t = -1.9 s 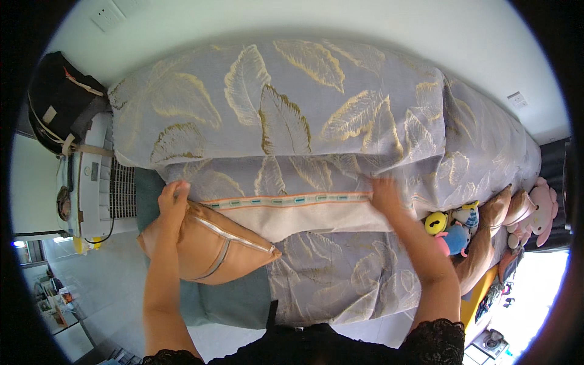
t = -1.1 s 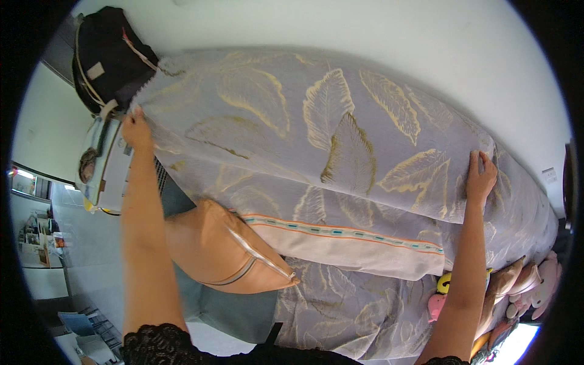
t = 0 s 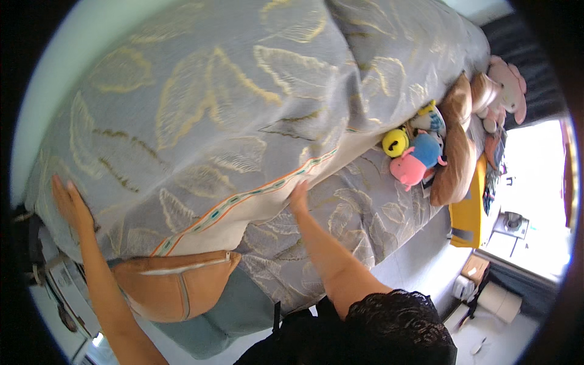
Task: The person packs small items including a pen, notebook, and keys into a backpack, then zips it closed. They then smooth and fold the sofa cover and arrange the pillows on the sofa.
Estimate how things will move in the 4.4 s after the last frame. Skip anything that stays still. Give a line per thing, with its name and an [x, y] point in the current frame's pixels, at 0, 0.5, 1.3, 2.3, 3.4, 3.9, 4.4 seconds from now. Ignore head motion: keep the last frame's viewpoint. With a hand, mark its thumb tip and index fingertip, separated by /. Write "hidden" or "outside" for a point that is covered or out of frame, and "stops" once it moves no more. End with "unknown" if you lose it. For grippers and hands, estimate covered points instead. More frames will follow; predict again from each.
tan zippered pillow: [173, 287] [173, 287] [175, 295] [258, 288] stops
gray leaf-print cover with cream border: [210, 128] [220, 142] [164, 202] [159, 193] [161, 184] [170, 162] [172, 140]
left hand: [71, 183]/[55, 173] [75, 189]/[56, 177] [155, 285]/[133, 278] [147, 275]/[150, 273] [178, 276]/[174, 270] [145, 264]/[161, 249] [179, 242]/[168, 222]
right hand: [286, 194]/[293, 188] [294, 190]/[277, 189] [209, 284]/[203, 263] [260, 252]/[260, 237] [274, 200]/[282, 197] [299, 178]/[283, 177] [190, 187]/[184, 159]

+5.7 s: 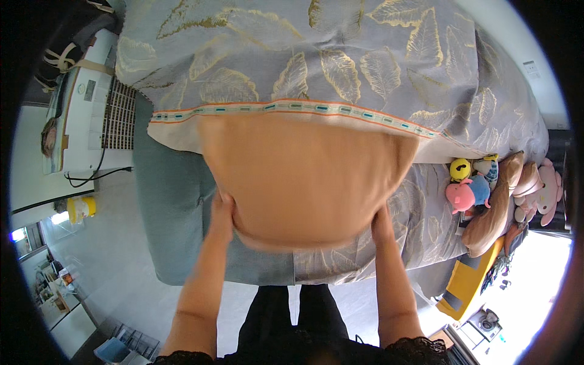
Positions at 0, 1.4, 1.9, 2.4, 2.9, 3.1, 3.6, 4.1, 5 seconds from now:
gray leaf-print seat cover: [411, 224] [411, 224] [411, 224] [404, 247] [422, 252] [416, 245] [382, 225] [378, 236] [341, 236]
teal sofa cover: [178, 214] [178, 214] [178, 214] [178, 214] [178, 214] [178, 214] [178, 214] [178, 214] [194, 225]
left hand: [223, 185]/[228, 179] [295, 269]/[291, 273] [308, 269]/[299, 268] [318, 268]/[306, 267] [375, 270]/[358, 269] [374, 267]/[357, 265] [331, 275]/[321, 274] [295, 270]/[286, 275] [226, 293]/[216, 283]
right hand: [380, 195]/[372, 184] [382, 289]/[380, 285] [372, 312]/[370, 310] [420, 253]/[426, 252] [467, 239]/[466, 238] [468, 229]/[466, 226] [449, 243]/[452, 236] [437, 257]/[448, 246] [330, 270]/[328, 259]

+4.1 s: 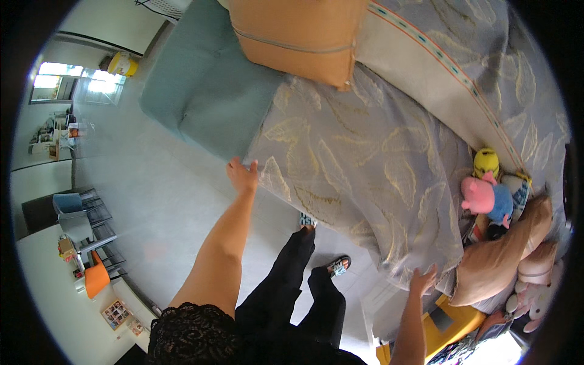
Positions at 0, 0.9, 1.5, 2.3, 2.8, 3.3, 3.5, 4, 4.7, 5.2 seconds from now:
gray leaf-print seat cover: [360, 169] [317, 134] [304, 127] [264, 102] [256, 111] [308, 143] [338, 150] [366, 167] [361, 143] [355, 136]
teal sofa cover: [208, 87] [194, 62] [179, 53] stops
left hand: [253, 163]/[240, 162] [173, 121]/[174, 107] [218, 81]/[221, 78] [191, 130]/[191, 132] [181, 137]/[181, 132] [208, 132]/[191, 125] [205, 115]/[185, 123] [244, 108]/[223, 106] [306, 100]/[294, 89] [311, 99]/[300, 91]
right hand: [417, 270]/[436, 264] [283, 165]/[289, 156] [235, 106]/[241, 105] [224, 63]/[231, 66] [213, 98]/[220, 79] [275, 173]/[286, 158] [370, 211]/[385, 204] [409, 249]/[412, 258] [406, 142]/[429, 144] [418, 107]/[425, 100]

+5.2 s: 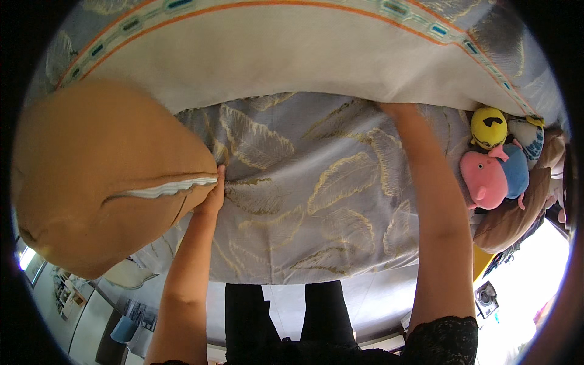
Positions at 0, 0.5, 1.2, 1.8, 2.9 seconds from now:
tan zippered pillow: [108, 178] [108, 178] [108, 178] [109, 193] hidden
gray leaf-print seat cover: [306, 187] [311, 181] [351, 194] [332, 256] [332, 256]
left hand: [224, 170]/[207, 161] [240, 96]/[219, 94] [237, 245]/[211, 209] [51, 250]/[54, 222] unknown
right hand: [368, 82]/[373, 61] [353, 58]/[357, 40] [265, 140]/[276, 104] [189, 247]/[180, 179] unknown

